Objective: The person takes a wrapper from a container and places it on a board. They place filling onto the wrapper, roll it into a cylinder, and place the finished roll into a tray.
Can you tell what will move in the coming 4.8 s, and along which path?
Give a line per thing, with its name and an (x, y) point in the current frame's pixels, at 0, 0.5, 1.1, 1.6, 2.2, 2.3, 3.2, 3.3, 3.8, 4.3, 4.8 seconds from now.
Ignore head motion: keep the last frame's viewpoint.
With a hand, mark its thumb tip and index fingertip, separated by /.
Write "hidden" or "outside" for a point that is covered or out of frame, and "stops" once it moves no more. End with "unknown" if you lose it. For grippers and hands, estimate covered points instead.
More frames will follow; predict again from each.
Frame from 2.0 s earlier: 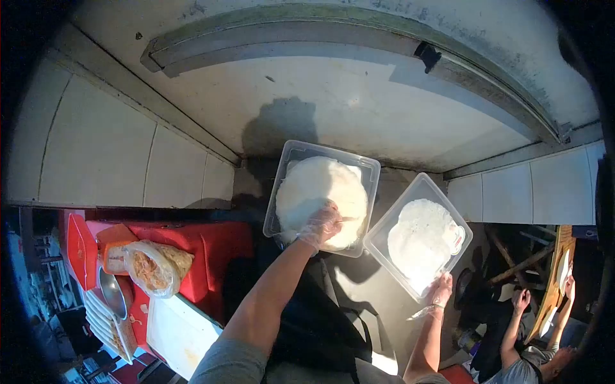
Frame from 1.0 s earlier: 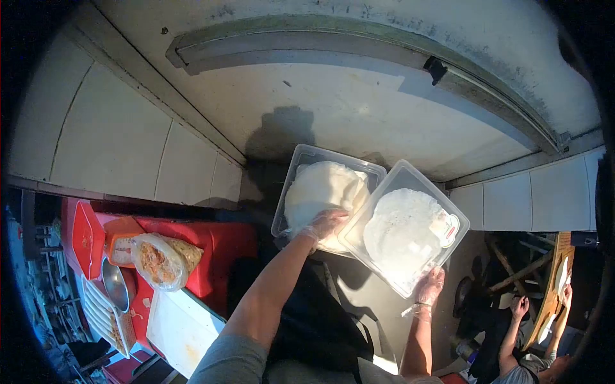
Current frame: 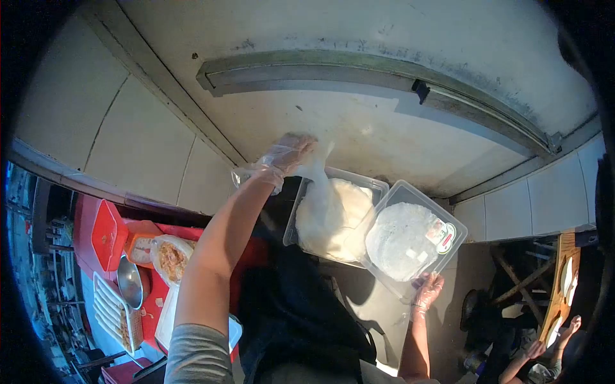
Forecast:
clear plastic container lid: (408, 241) (407, 237) (366, 226) (444, 241) (423, 244) (419, 241) (387, 225) (369, 221) (349, 213) (349, 213) (345, 219)
thin round white wrapper: (321, 192) (290, 179) (386, 220) (448, 243) (425, 246) (420, 243) (383, 228) (365, 224) (350, 211) stops
thin round white wrapper: (338, 223) (338, 223) (338, 223) (338, 223) (337, 216) (336, 217) (321, 208) (289, 193) (157, 332) (179, 336) (176, 320)
left hand: (311, 146)/(313, 139) (320, 144)/(325, 136) (391, 174)/(390, 169) (332, 229)/(335, 225) (340, 218)/(326, 213) (337, 215)/(329, 214) (307, 197)/(311, 187) (290, 198)/(291, 178) (146, 337)/(145, 309) (174, 346)/(160, 325) (178, 326)/(156, 277)
right hand: (433, 273)/(432, 274) (434, 272)/(434, 270) (405, 250)/(409, 244) (463, 280)/(463, 278) (449, 279)/(448, 277) (444, 277)/(445, 274) (417, 255)/(418, 253) (402, 245)/(401, 245) (401, 234)/(406, 228) (322, 232)/(322, 221) (377, 241)/(392, 234)

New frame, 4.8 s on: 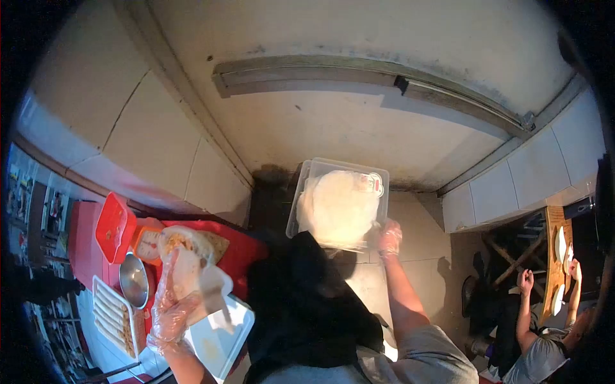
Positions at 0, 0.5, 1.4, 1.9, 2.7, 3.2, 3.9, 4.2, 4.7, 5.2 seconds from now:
clear plastic container lid: (344, 204) (365, 183) (421, 197) (425, 217) (409, 211) (355, 206) (298, 254) stops
thin round white wrapper: (200, 283) (362, 168) (429, 217) (433, 232) (416, 223) (359, 210) (313, 253) stops
thin round white wrapper: (335, 206) (335, 206) (335, 206) (335, 206) (333, 210) (254, 173) (217, 316) (216, 328) stops
left hand: (195, 301)/(173, 252) (357, 187)/(354, 138) (340, 222)/(342, 217) (348, 229)/(350, 214) (310, 194)/(310, 190) (237, 187)/(225, 164) (186, 337)/(166, 322) (183, 354)/(166, 345) (177, 362)/(160, 356) (188, 330)/(185, 326)
right hand: (375, 226)/(387, 219) (381, 215)/(399, 208) (450, 249)/(451, 243) (448, 267)/(451, 261) (437, 256)/(439, 249) (391, 236)/(390, 232) (301, 234)/(299, 224) (220, 305)/(211, 293) (208, 321)/(196, 305) (179, 264)/(166, 245)

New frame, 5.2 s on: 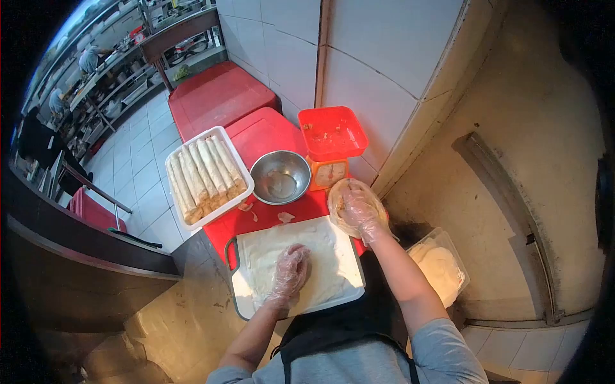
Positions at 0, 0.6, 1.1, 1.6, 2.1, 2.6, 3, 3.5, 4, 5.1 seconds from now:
portion of orange-brown filling: hidden (360, 199) (311, 243) (311, 233) (320, 244) (318, 252) (329, 246) (323, 243) (322, 259) (329, 124)
left hand: (303, 257)/(308, 252) (302, 257)/(306, 253) (295, 219)/(318, 209) (290, 220)/(310, 221) (322, 234)/(315, 212) (312, 238)/(314, 224) (306, 231)/(322, 228) (315, 225)/(328, 219) (312, 236)/(327, 232) (333, 132)/(336, 118)
right hand: (340, 207)/(343, 186) (360, 189)/(356, 181) (321, 242)/(306, 230) (308, 247)/(308, 215) (327, 238)/(322, 229) (300, 262)/(299, 236) (335, 233)/(327, 232) (312, 251)/(311, 233) (307, 273)/(300, 255) (465, 297)/(464, 290)

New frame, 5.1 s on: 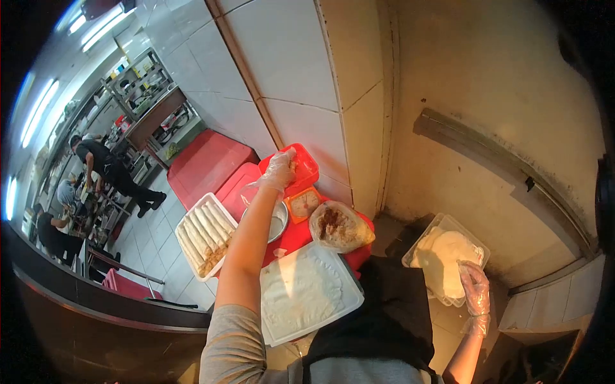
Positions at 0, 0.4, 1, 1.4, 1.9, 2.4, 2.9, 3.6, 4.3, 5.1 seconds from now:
portion of orange-brown filling: (287, 163) (289, 169) (290, 168) (255, 174) (284, 290) (328, 280) (309, 287) (321, 265) (309, 299) (301, 302)
left hand: (294, 168)/(293, 155) (284, 164)/(278, 138) (300, 159)/(299, 161) (241, 161)/(258, 156) (267, 278)/(284, 275) (319, 300)/(309, 281) (267, 274)/(259, 265) (284, 284)/(282, 283) (314, 305)/(305, 285) (301, 310)/(293, 296)
right hand: (463, 275)/(462, 268) (462, 275)/(460, 269) (435, 268)/(433, 261) (326, 231)/(326, 224) (320, 222)/(322, 220) (326, 265)/(320, 264) (303, 292)/(302, 279) (322, 258)/(319, 253) (318, 301)/(307, 290) (304, 303)/(298, 292)

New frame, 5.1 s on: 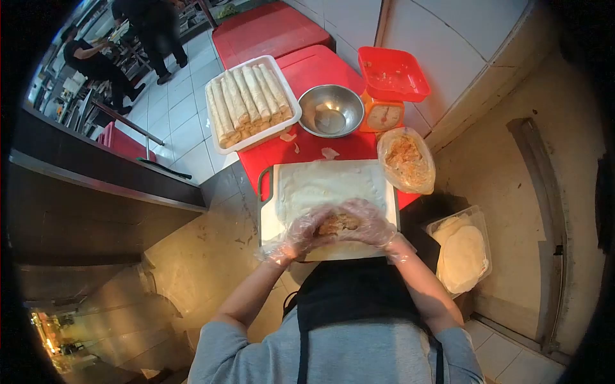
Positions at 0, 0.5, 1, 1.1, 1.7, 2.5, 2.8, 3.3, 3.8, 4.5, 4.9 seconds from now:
portion of orange-brown filling: (337, 224) (329, 228) (316, 228) (315, 228) (312, 229) (311, 230) (319, 229) (328, 230) (337, 228) (346, 228) (345, 229)
left hand: (332, 234)/(333, 214) (324, 239)/(324, 223) (313, 240)/(311, 223) (309, 238)/(307, 221) (308, 241)/(307, 225) (308, 239)/(306, 226) (316, 238)/(316, 224) (320, 237)/(320, 223) (331, 237)/(332, 224) (345, 234)/(342, 224) (353, 233)/(352, 224)
right hand: (341, 227)/(340, 211) (331, 235)/(335, 224) (326, 233)/(325, 221) (321, 230)/(323, 222) (316, 228)/(320, 222) (316, 234)/(319, 231) (326, 235)/(324, 226) (342, 234)/(338, 221) (341, 230)/(343, 221) (357, 230)/(358, 218) (361, 231)/(363, 218)

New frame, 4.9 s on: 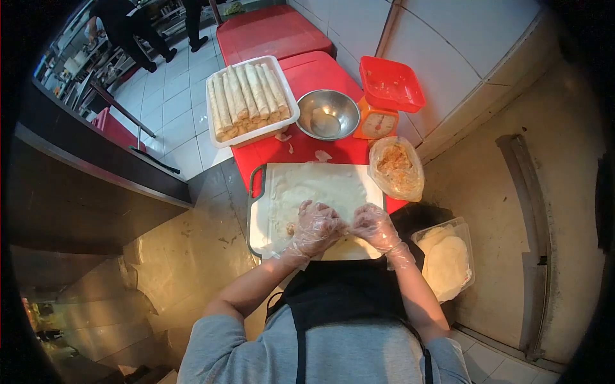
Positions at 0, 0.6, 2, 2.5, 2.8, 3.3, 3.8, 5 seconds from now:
portion of orange-brown filling: (334, 229) (336, 229) (316, 228) (320, 228) (319, 230) (325, 229) stops
left hand: (341, 234)/(341, 226) (350, 234)/(353, 221) (287, 237)/(289, 213) (291, 241)/(288, 209) (296, 242)/(301, 222) (315, 241)/(316, 220) (330, 236)/(330, 225) (364, 234)/(370, 219)
right hand: (351, 233)/(353, 220) (359, 233)/(358, 221) (302, 232)/(303, 223) (316, 232)/(315, 224) (316, 231)/(316, 225) (337, 239)/(333, 224) (344, 234)/(346, 226) (372, 232)/(372, 222)

